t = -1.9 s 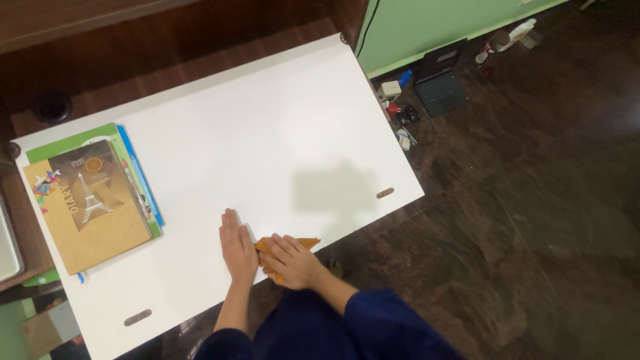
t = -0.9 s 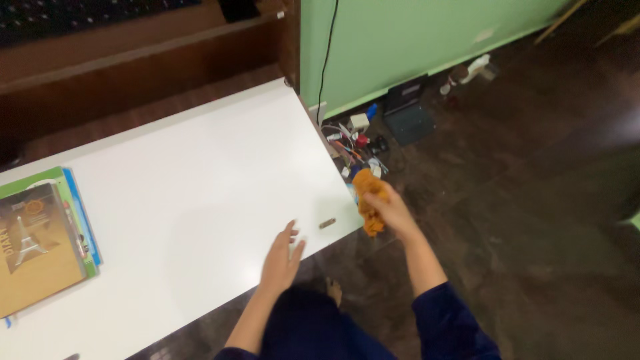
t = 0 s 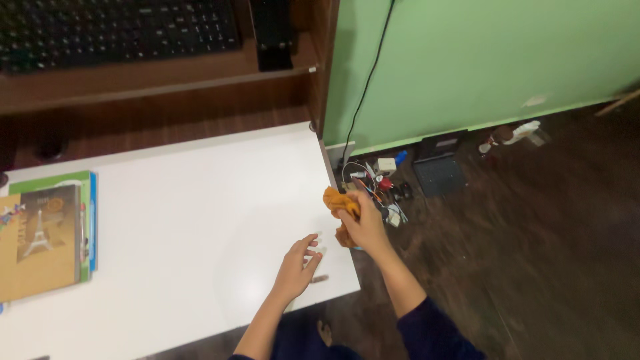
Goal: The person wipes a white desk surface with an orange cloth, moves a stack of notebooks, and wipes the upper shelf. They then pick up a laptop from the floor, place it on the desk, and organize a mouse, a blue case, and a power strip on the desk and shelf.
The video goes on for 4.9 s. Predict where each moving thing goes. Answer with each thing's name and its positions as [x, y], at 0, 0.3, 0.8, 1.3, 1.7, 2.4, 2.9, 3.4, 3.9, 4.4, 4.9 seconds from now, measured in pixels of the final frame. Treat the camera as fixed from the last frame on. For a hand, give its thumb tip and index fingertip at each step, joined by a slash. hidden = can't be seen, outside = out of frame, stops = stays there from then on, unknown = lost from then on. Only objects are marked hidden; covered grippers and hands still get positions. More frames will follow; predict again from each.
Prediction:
orange cloth: [342, 211] [316, 160] [311, 143] [245, 57] outside outside outside outside outside outside [74, 113]
left hand: [320, 255]/[317, 235] [305, 225]/[305, 211] [279, 206]/[277, 193] [227, 147]/[215, 127] outside outside outside outside outside outside [94, 150]/[53, 99]
right hand: [339, 212]/[348, 195] [316, 175]/[315, 157] [308, 167]/[306, 153] [262, 94]/[252, 59] outside outside outside outside outside outside [103, 120]/[81, 84]

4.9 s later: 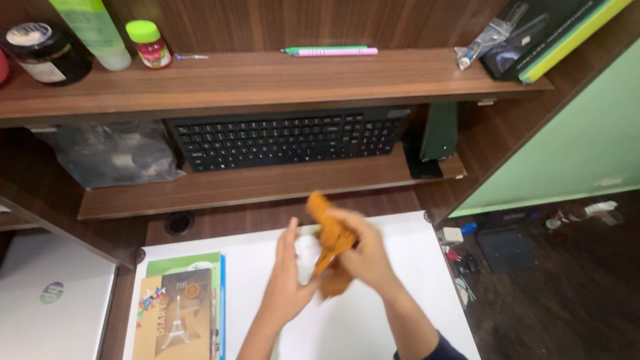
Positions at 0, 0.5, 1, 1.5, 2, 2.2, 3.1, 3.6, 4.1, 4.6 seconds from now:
orange cloth: [333, 245] [318, 317] [459, 325] [494, 266] [428, 233] [440, 234] [479, 231] stops
left hand: [320, 267]/[293, 220] [326, 315]/[309, 285] [404, 340]/[397, 313] outside/[467, 347] [449, 359]/[441, 340] [455, 344]/[444, 315] outside outside outside outside
right hand: [338, 243]/[328, 213] [342, 340]/[313, 300] [459, 333]/[455, 308] [489, 285]/[491, 267] [437, 259]/[423, 230] [451, 263]/[435, 236] outside outside outside outside

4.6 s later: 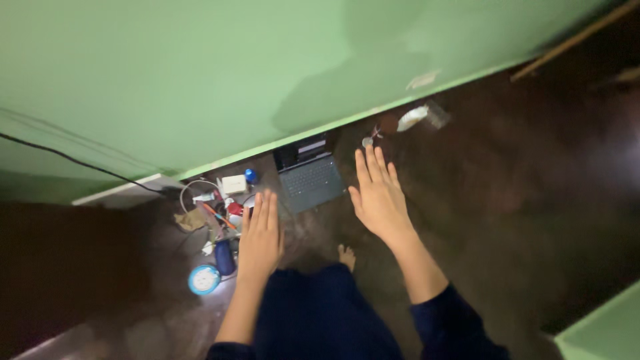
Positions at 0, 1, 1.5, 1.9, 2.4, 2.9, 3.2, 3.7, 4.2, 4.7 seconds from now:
open dark gray laptop: [305, 168] [305, 168] [240, 206] [240, 209] [235, 200] [243, 184] [252, 190] [260, 193] [203, 226] [132, 283]
left hand: [278, 225]/[270, 197] [185, 218]/[173, 215] [165, 202]/[166, 200] [163, 208]/[162, 202] [154, 196]/[154, 192] [134, 179]/[134, 173] [146, 196]/[144, 185] [159, 215]/[155, 208] [79, 289]/[72, 282] outside
right hand: [352, 189]/[361, 151] [289, 189]/[295, 182] [277, 174]/[282, 168] [276, 176]/[283, 171] [273, 168]/[282, 161] [293, 158]/[300, 147] [307, 165]/[314, 153] [310, 166]/[315, 159] [242, 179]/[251, 164] [157, 223]/[167, 214]

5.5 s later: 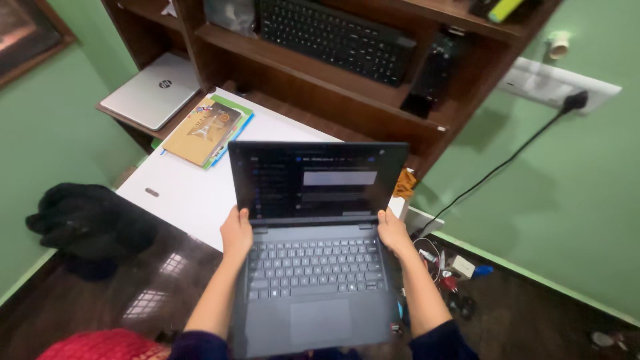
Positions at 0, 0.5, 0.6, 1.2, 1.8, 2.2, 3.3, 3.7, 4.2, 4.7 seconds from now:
open dark gray laptop: [316, 232] [302, 193] [303, 188] [301, 182] [302, 174] [296, 162] [297, 172] stops
left hand: [245, 210]/[243, 208] [251, 152]/[252, 151] [253, 150]/[254, 149] [261, 146]/[260, 146] [265, 138]/[265, 137] [260, 112]/[263, 111] [230, 206]/[224, 193] [226, 212]/[223, 205] [227, 216]/[224, 209] [230, 217]/[229, 208]
right hand: [381, 210]/[382, 206] [365, 190]/[369, 188] [364, 191]/[369, 189] [359, 190]/[365, 190] [361, 182]/[362, 190] [366, 150]/[372, 147] [340, 250]/[345, 250] [333, 262]/[337, 258] stops

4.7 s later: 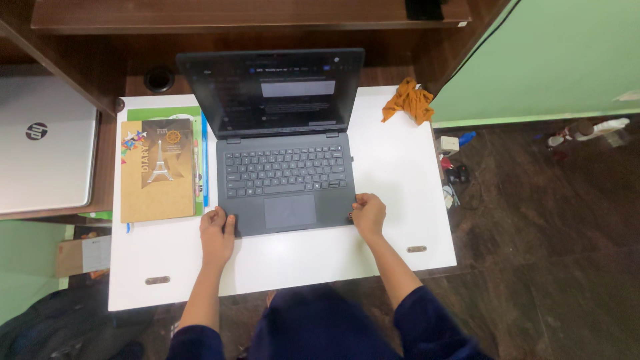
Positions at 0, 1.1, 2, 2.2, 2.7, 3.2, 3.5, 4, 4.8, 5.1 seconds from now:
orange cloth: [409, 101] [409, 101] [409, 101] [409, 101] [409, 101] [409, 101] [409, 101] [409, 101] [421, 98] [407, 147]
left hand: [231, 218]/[223, 209] [293, 237]/[281, 205] [285, 254]/[273, 220] [286, 257]/[274, 224] [285, 263]/[285, 245] [283, 270]/[286, 245] [288, 270]/[288, 244] [373, 255]/[371, 226] [409, 196]/[399, 175] [401, 191]/[387, 170]
right hand: [357, 205]/[358, 199] [309, 238]/[322, 220] [311, 237]/[322, 221] [308, 238]/[319, 222] [290, 262]/[293, 252] [365, 252]/[386, 236] [348, 251]/[366, 235] [388, 236]/[395, 215] [391, 117]/[400, 101] [403, 169]/[395, 153]

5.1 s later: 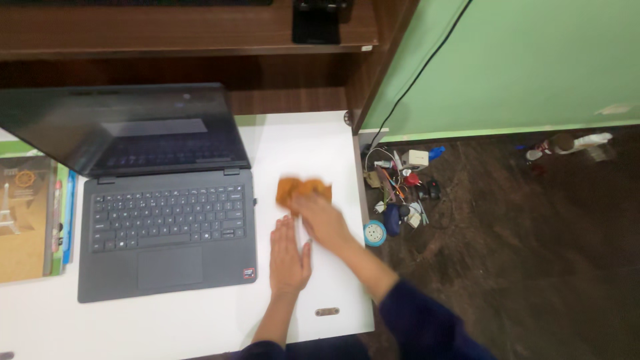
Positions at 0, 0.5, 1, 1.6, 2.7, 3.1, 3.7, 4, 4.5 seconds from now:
orange cloth: [303, 194] [303, 209] [328, 122] [341, 229] [260, 301] [233, 313] [92, 348] [175, 349] [318, 285]
left hand: [306, 243]/[289, 218] [305, 241]/[285, 218] [307, 240]/[289, 217] [304, 238]/[290, 217] [139, 299]/[132, 291] [126, 324]/[101, 312] outside [106, 353]/[99, 332] [194, 320]/[182, 294]
right hand: [306, 217]/[292, 200] [298, 231]/[285, 208] [315, 132]/[324, 112] [331, 243]/[338, 219] [236, 308]/[240, 291] [209, 329]/[212, 308] outside outside [302, 300]/[311, 282]

